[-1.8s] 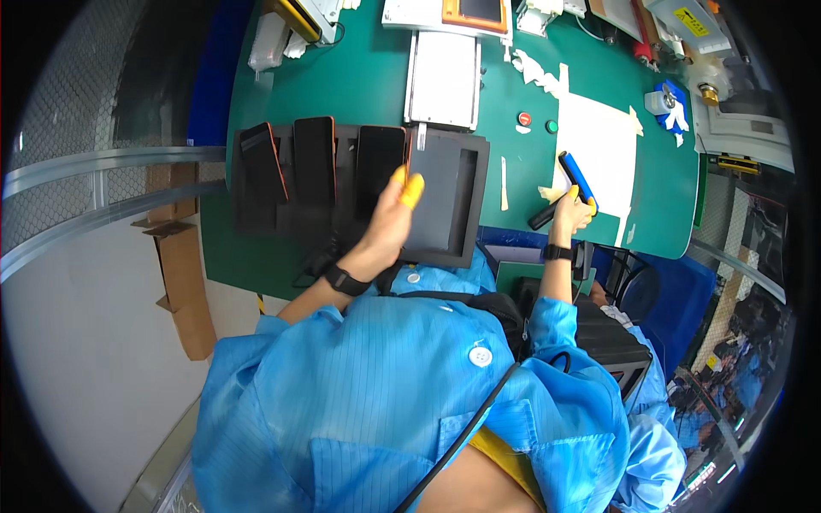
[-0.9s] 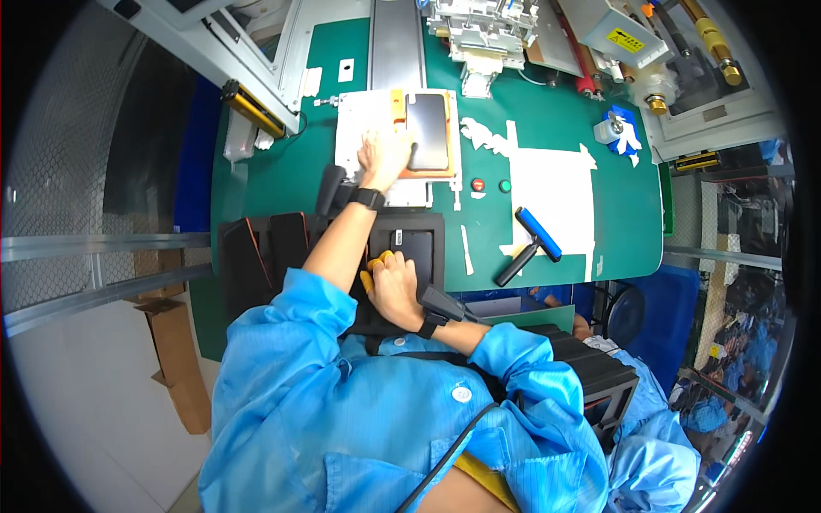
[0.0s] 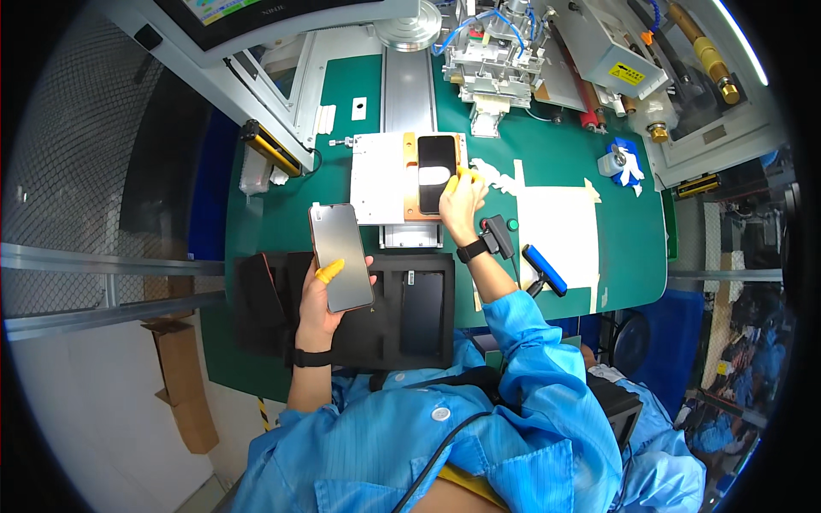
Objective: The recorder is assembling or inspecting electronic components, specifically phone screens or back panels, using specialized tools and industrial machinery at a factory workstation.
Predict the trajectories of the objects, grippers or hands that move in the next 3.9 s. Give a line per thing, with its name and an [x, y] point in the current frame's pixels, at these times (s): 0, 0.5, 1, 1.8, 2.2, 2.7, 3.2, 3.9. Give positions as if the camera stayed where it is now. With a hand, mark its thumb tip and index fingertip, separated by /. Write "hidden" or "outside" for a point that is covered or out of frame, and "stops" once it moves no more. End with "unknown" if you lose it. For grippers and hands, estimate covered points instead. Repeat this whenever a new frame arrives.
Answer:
blue roller with black handle: [544, 271] [537, 271] [473, 137] [448, 186] [532, 236] [568, 236] [545, 268] [541, 268]
orange-edged phone: [341, 256] [358, 255] [341, 271] [314, 290] [353, 270] [356, 262] [360, 264] [361, 310]
left hand: [339, 262]/[343, 241] [342, 262]/[350, 245] [338, 278]/[345, 259] [311, 290]/[327, 277] [327, 268]/[357, 258] [320, 265]/[357, 255] [317, 259]/[361, 238] [359, 325]/[340, 298]
right hand: [453, 184]/[459, 174] [527, 276]/[528, 286] [464, 143]/[470, 161] [449, 192]/[460, 204] [522, 234]/[525, 246] [562, 238]/[560, 247] [538, 269]/[538, 273] [375, 284]/[368, 273]

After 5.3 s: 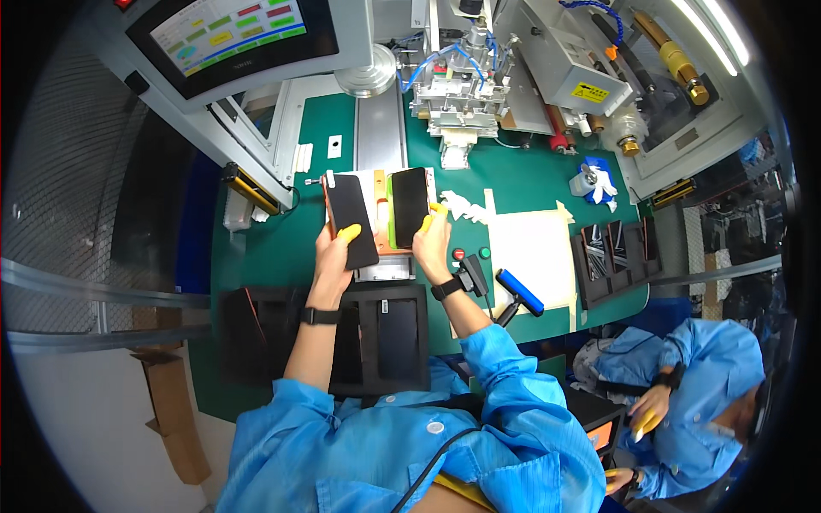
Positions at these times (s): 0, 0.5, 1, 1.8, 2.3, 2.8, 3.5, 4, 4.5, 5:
blue roller with black handle: [520, 294] [513, 286] [449, 182] [424, 251] [541, 249] [544, 261] [509, 304] stops
orange-edged phone: [351, 221] [335, 268] [324, 292] [305, 309] [330, 295] [349, 288] [230, 329] [261, 328] hidden hidden
orange-edged phone: [244, 321] [244, 321] [244, 321] [244, 321] [244, 321] [244, 321] [244, 321] [244, 321] [249, 324] [282, 314]
black foam tray: [331, 341] [331, 341] [331, 341] [331, 341] [331, 341] [331, 341] [326, 340] [378, 325] [338, 332] [324, 340]
left hand: [356, 227]/[355, 212] [342, 274]/[339, 259] [331, 302]/[330, 285] [304, 314]/[309, 301] [325, 301]/[327, 286] [339, 289]/[343, 277] [216, 332]/[213, 321] [261, 337]/[245, 320] [245, 360]/[236, 346] [238, 339]/[223, 328]
right hand: [426, 230]/[431, 207] [507, 286]/[515, 293] [450, 183]/[448, 196] [428, 258]/[441, 261] [535, 248]/[531, 263] [534, 260]/[530, 272] [426, 327]/[438, 324] [500, 317]/[513, 306] [275, 328]/[277, 317] [304, 325]/[305, 311]

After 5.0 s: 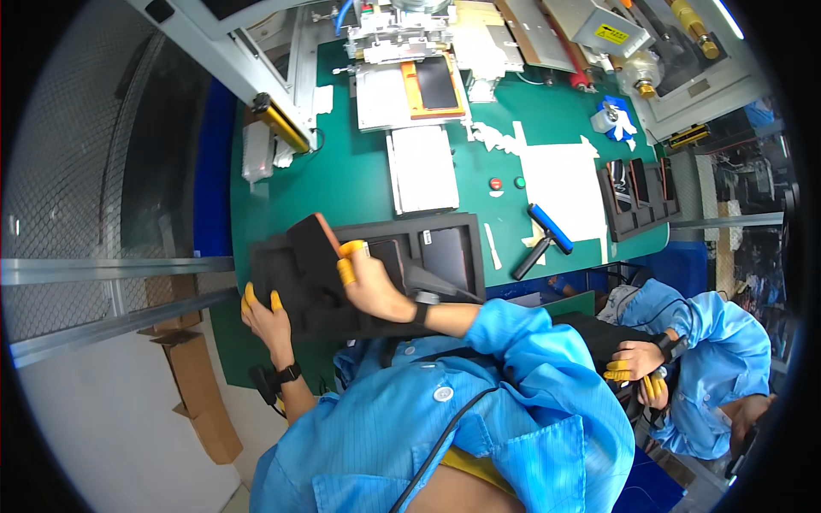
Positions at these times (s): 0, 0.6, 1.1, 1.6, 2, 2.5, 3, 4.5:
blue roller with black handle: [549, 230] [549, 230] [549, 230] hidden hidden hidden hidden [455, 122]
orange-edged phone: [436, 83] [433, 121] [381, 197] [322, 275] [277, 339] [287, 295] [282, 308] [322, 249]
orange-edged phone: [321, 256] [490, 161] [449, 141] [444, 135] stops
left hand: [269, 296]/[251, 286] [441, 142]/[427, 145] [383, 210]/[373, 192] [326, 282]/[312, 257] [287, 338]/[271, 324] [298, 299]/[282, 276] [289, 311]/[275, 288] [318, 253]/[316, 237]
right hand: [345, 266]/[345, 251] [511, 174]/[514, 156] [475, 150]/[474, 138] outside outside outside [452, 48]/[458, 25] [461, 137]/[459, 150]

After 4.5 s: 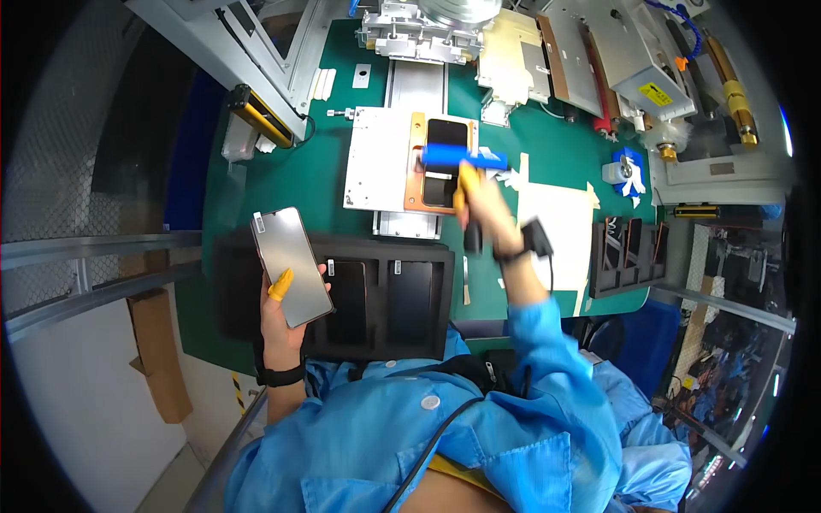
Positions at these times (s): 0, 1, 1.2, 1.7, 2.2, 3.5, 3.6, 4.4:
blue roller with black handle: [464, 159] [549, 230] [548, 252] [538, 259] stops
orange-edged phone: [291, 267] [377, 237] [386, 242] [289, 282] [297, 277] [297, 277] [297, 277] hidden
black foam tray: [330, 298] [330, 298] [330, 298] [330, 298] [330, 297] [355, 282] [355, 282] hidden
black foam tray: [629, 258] [629, 258] [629, 258] [629, 258] [629, 258] [551, 282] [544, 283] [353, 296]
orange-edged phone: [661, 244] [661, 244] [661, 244] [661, 244] [661, 244] [661, 244] [588, 266] [449, 283]
left hand: [286, 270]/[288, 247] [312, 233]/[368, 212] [327, 237]/[383, 217] [286, 293]/[274, 266] [232, 312]/[213, 311] [496, 273]/[502, 251] [480, 282]/[486, 251] [223, 290]/[224, 267]
right hand: [465, 169]/[459, 181] [550, 229]/[541, 241] [548, 253]/[537, 261] [538, 256]/[529, 265] [435, 284]/[457, 264] [576, 279]/[572, 269] [596, 274]/[596, 270] [483, 280]/[483, 289]

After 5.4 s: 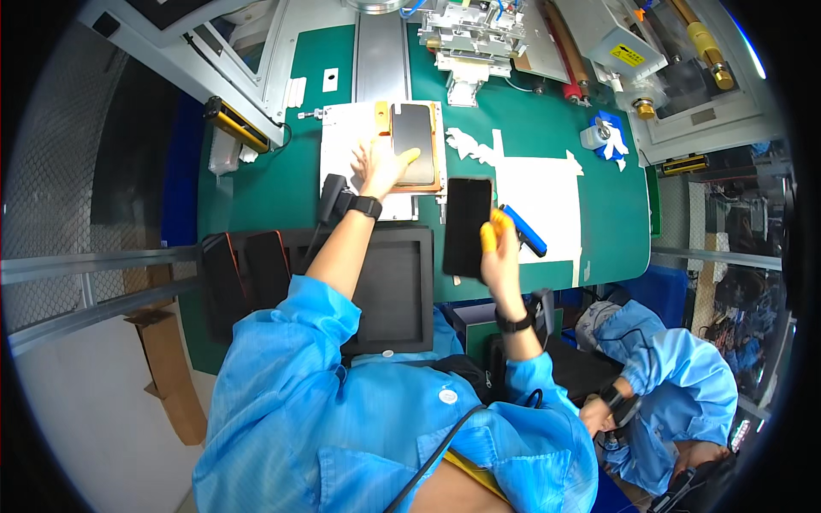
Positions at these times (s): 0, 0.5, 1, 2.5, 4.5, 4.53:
blue roller with black handle: [525, 231] [525, 231] [522, 230] [513, 207] [520, 252] [520, 252]
orange-edged phone: [413, 144] [356, 185] [348, 203] [348, 231] [394, 288] [394, 288]
orange-edged phone: [268, 267] [268, 267] [268, 267] [268, 267] [349, 250] [369, 249]
orange-edged phone: [467, 227] [417, 143] stops
left hand: [414, 153]/[395, 144] [361, 216]/[348, 162] [353, 239]/[343, 179] [320, 241]/[339, 212] [329, 168]/[329, 161] [341, 162]/[339, 155]
right hand: [482, 227]/[490, 212] [437, 139]/[446, 131] [518, 241]/[526, 255] [508, 213]/[513, 217] [367, 264]/[379, 255] [392, 258]/[404, 248]

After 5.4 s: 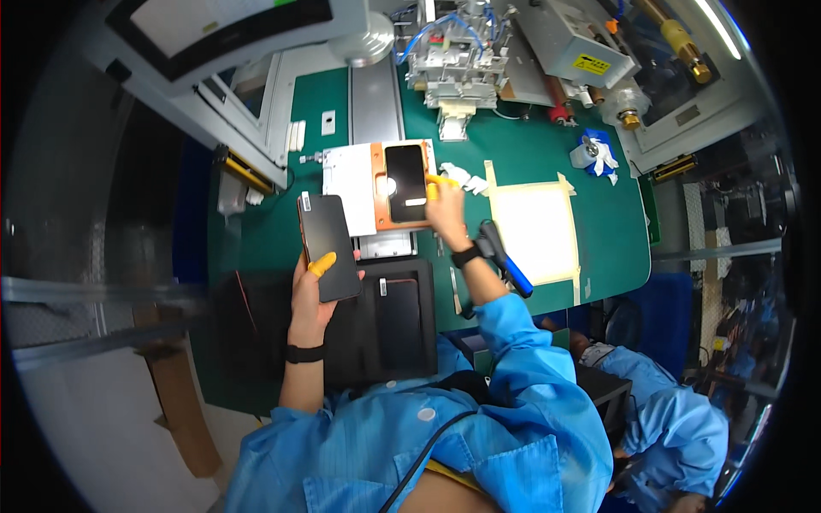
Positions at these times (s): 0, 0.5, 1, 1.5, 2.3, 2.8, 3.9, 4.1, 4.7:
blue roller with black handle: [516, 274] [509, 246] [407, 217] [418, 221] [521, 269] [534, 242] [509, 275] stops
orange-edged phone: [233, 307] [233, 307] [233, 307] [233, 307] [233, 307] [233, 307] [240, 310] [246, 299] [377, 285]
orange-edged phone: [328, 248] [333, 267] [301, 291] [308, 289] [374, 255] [370, 274] [333, 323] stops
left hand: [331, 255]/[327, 232] [335, 273]/[336, 253] [298, 299]/[304, 279] [297, 295]/[310, 278] [317, 261]/[359, 232] [337, 273]/[368, 253] [359, 365]/[344, 334] [353, 369]/[349, 342] [309, 243]/[313, 238]
right hand: [432, 193]/[434, 183] [512, 243]/[505, 249] [426, 224]/[432, 226] [431, 229]/[442, 236] [521, 272]/[528, 273] [532, 238]/[529, 251] [270, 319]/[276, 311] [267, 306]/[275, 300] [411, 287]/[412, 264]

